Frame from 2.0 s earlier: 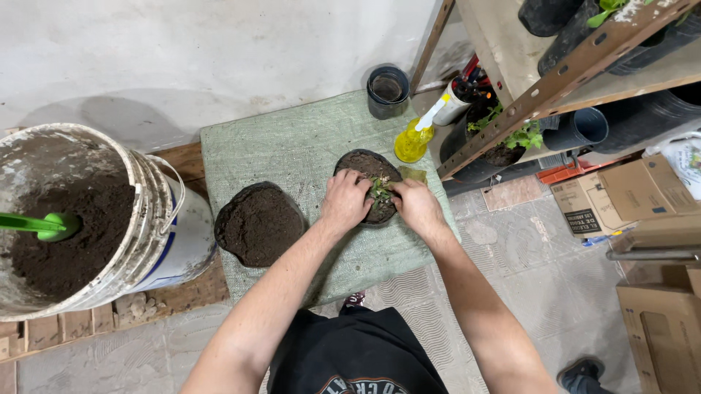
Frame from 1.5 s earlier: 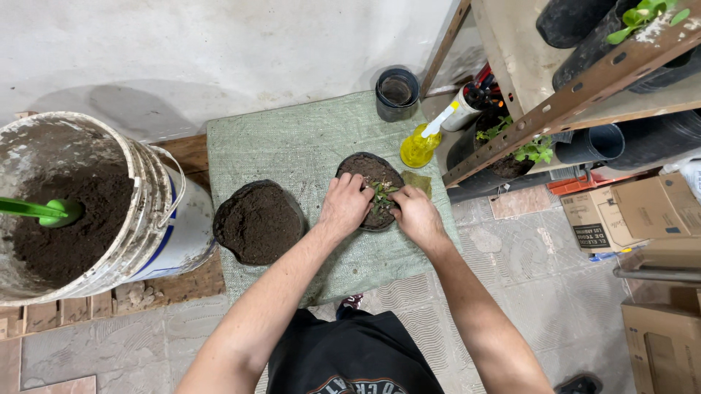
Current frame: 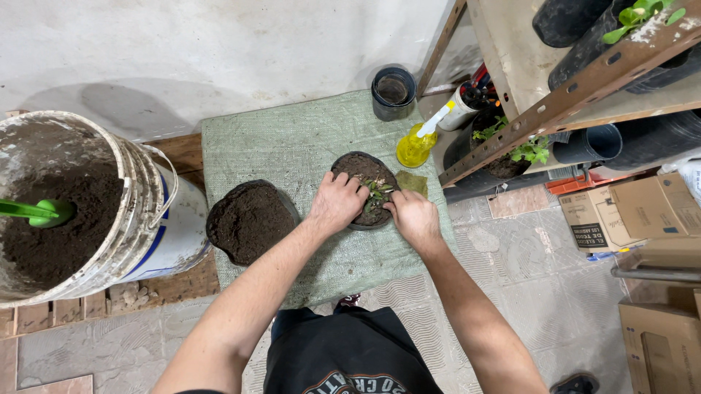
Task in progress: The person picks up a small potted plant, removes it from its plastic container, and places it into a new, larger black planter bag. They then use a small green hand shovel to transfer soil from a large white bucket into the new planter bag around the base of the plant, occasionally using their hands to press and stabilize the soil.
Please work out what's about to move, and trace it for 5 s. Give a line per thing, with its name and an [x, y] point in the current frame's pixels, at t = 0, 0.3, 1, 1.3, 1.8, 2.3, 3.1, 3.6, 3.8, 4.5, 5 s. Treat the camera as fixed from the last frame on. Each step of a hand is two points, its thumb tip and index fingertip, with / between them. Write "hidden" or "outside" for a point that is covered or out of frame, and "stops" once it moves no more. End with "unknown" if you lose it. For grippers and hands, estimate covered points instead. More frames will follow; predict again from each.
small plant with soil root ball: [375, 195] [375, 195] [372, 191] [372, 191] [372, 190] [366, 193] [365, 196] [361, 199] [362, 198] [356, 197] [355, 195]
left hand: [360, 196]/[359, 193] [360, 197]/[359, 193] [359, 191]/[358, 191] [360, 189]/[358, 190] [361, 186]/[357, 187] [354, 184]/[345, 172] [368, 166]/[350, 171] [368, 166]/[349, 166] [369, 164]/[351, 167] [350, 172]/[334, 176] [348, 165]/[336, 175]
right hand: [385, 206]/[394, 203] [384, 205]/[394, 203] [382, 202]/[396, 202] [381, 202]/[396, 200] [381, 200]/[397, 199] [373, 199]/[394, 192] [378, 151]/[380, 179] [362, 163]/[370, 184] [373, 163]/[378, 177] [349, 150]/[355, 168] [357, 143]/[359, 167]

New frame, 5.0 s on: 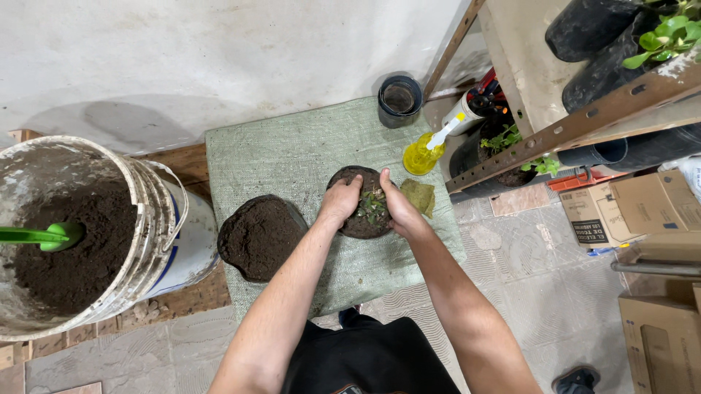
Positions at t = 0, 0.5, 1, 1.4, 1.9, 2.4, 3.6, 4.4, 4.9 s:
small plant with soil root ball: [370, 205] [371, 205] [372, 205] [374, 204] [373, 203] [376, 203] [378, 201] [381, 205] [385, 204]
left hand: [362, 174]/[348, 182] [360, 175]/[349, 184] [361, 174]/[351, 185] [365, 175]/[354, 184] [363, 174]/[354, 183] [365, 172]/[355, 182] [372, 160]/[361, 174] [368, 151]/[366, 174] [372, 145]/[366, 167]
right hand: [376, 157]/[374, 176] [384, 156]/[377, 178] [389, 156]/[378, 177] [382, 150]/[373, 174] [376, 154]/[377, 180] [383, 150]/[379, 178] [388, 148]/[387, 174] [383, 148]/[384, 170] [395, 148]/[395, 164]

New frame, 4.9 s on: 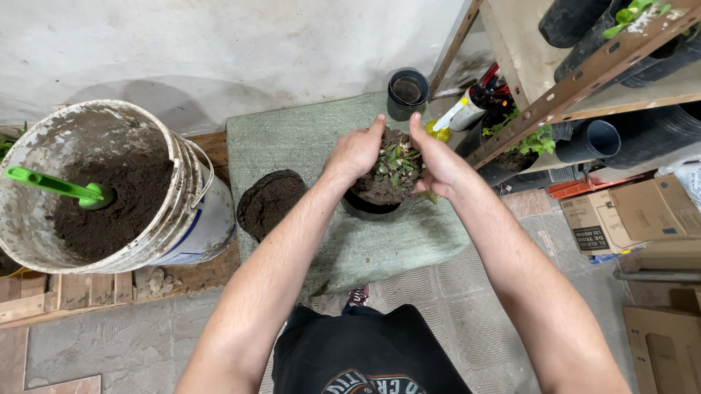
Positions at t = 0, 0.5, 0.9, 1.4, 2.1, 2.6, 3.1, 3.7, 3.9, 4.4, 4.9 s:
small plant with soil root ball: [392, 169] [400, 159] [402, 153] [403, 145] [404, 143] [391, 142] [367, 143] [330, 144] [313, 148] [274, 162] [254, 178]
left hand: [382, 114]/[375, 143] [392, 98]/[381, 128] [402, 87]/[385, 121] [404, 74]/[382, 110] [409, 69]/[386, 111] [391, 71]/[372, 111] [361, 72]/[349, 113] [306, 77]/[307, 119] [287, 81]/[293, 121] [238, 99]/[251, 136] [213, 118]/[238, 154]
right hand: [404, 100]/[402, 132] [416, 87]/[411, 116] [428, 69]/[421, 107] [428, 54]/[420, 97] [430, 53]/[424, 92] [411, 52]/[410, 93] [389, 60]/[395, 95] [341, 65]/[357, 96] [320, 67]/[340, 100] [266, 83]/[296, 112] [242, 103]/[274, 128]

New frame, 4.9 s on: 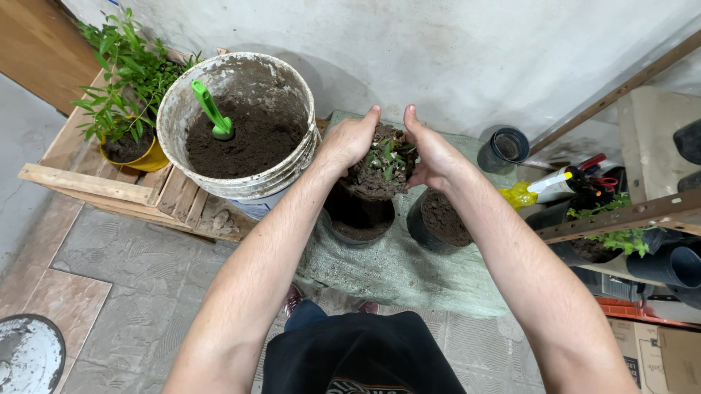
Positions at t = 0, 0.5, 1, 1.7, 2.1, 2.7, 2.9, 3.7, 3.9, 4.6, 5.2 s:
small plant with soil root ball: [383, 163] [378, 174] [373, 187] [367, 204] [364, 209] [366, 208] [363, 210] [367, 209] [359, 206] stops
left hand: [387, 102]/[371, 139] [376, 120]/[363, 153] [367, 141]/[356, 167] [365, 163]/[359, 185] [368, 166]/[359, 188] [371, 168]/[361, 189] [368, 170]/[360, 190] [360, 174]/[356, 183] [356, 164]/[356, 177] [248, 56]/[269, 58] [225, 62]/[214, 43]
right hand: [407, 100]/[402, 131] [400, 116]/[397, 143] [390, 133]/[389, 157] [375, 155]/[379, 179] [374, 162]/[376, 186] [377, 166]/[375, 190] [378, 167]/[375, 191] [412, 176]/[396, 195] [424, 175]/[401, 191] [254, 94]/[254, 59] [274, 54]/[263, 67]

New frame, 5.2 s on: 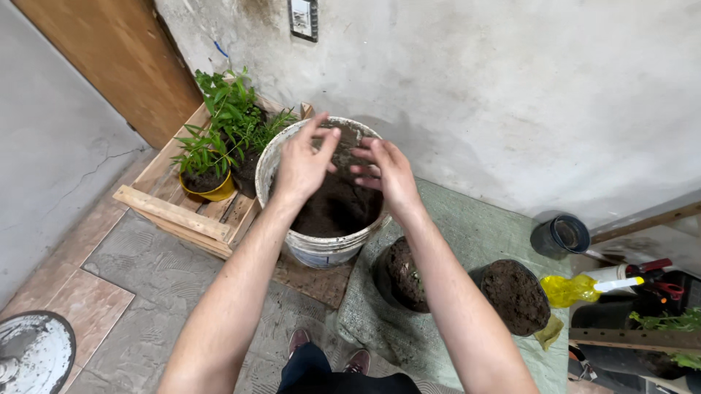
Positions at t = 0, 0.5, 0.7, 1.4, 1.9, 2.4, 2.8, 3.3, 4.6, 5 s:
small green hand shovel: [301, 166] [300, 163] [313, 181] [330, 184] [332, 194] [364, 211] [376, 206] [468, 300] [469, 336] [474, 326]
left hand: [340, 137]/[330, 118] [273, 148]/[278, 142] [274, 153]/[282, 151] [283, 156]/[292, 155] [280, 153]/[289, 155] [285, 155]/[292, 156] [308, 167]/[304, 170] [316, 187]/[310, 187] [313, 186]/[306, 189] [313, 186]/[305, 190]
right hand: [383, 135]/[362, 139] [296, 153]/[300, 138] [314, 167]/[325, 165] [348, 193]/[350, 198] [344, 212]/[350, 201] [373, 234]/[380, 219] [387, 234]/[399, 215] [479, 335]/[492, 313] [476, 363]/[486, 350] [482, 343]/[490, 336]

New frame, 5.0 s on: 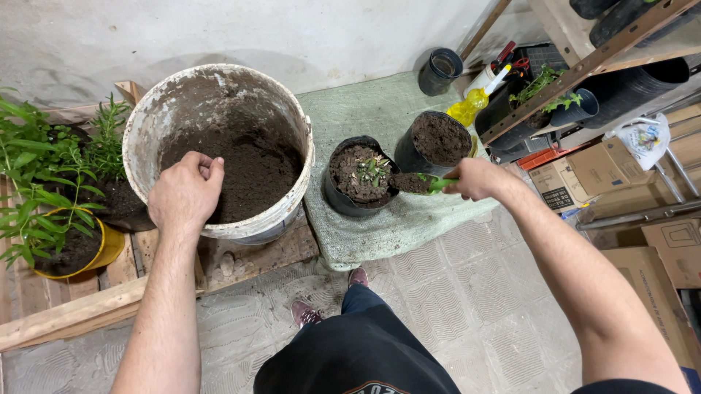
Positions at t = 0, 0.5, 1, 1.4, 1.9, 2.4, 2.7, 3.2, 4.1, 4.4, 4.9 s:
small green hand shovel: [430, 184] [416, 174] [408, 169] [405, 167] [419, 143] [270, 139] [242, 151] [243, 170] [289, 152] [290, 153] [292, 143]
left hand: [218, 164]/[210, 174] [217, 164]/[210, 175] [216, 163]/[209, 173] [217, 162]/[210, 174] [205, 155]/[204, 168] [184, 147]/[191, 170] [184, 148]/[190, 172] [180, 148]/[188, 175] [179, 148]/[188, 173] [182, 149]/[189, 175] [189, 148]/[193, 174]
right hand: [445, 191]/[446, 182] [420, 172]/[430, 167] [418, 166]/[424, 159] [421, 163]/[424, 164] [443, 152]/[442, 139] [297, 142]/[294, 130] [263, 149]/[267, 150] [255, 179]/[256, 169] [323, 161]/[326, 143] [323, 164]/[323, 148] [328, 157]/[327, 138]

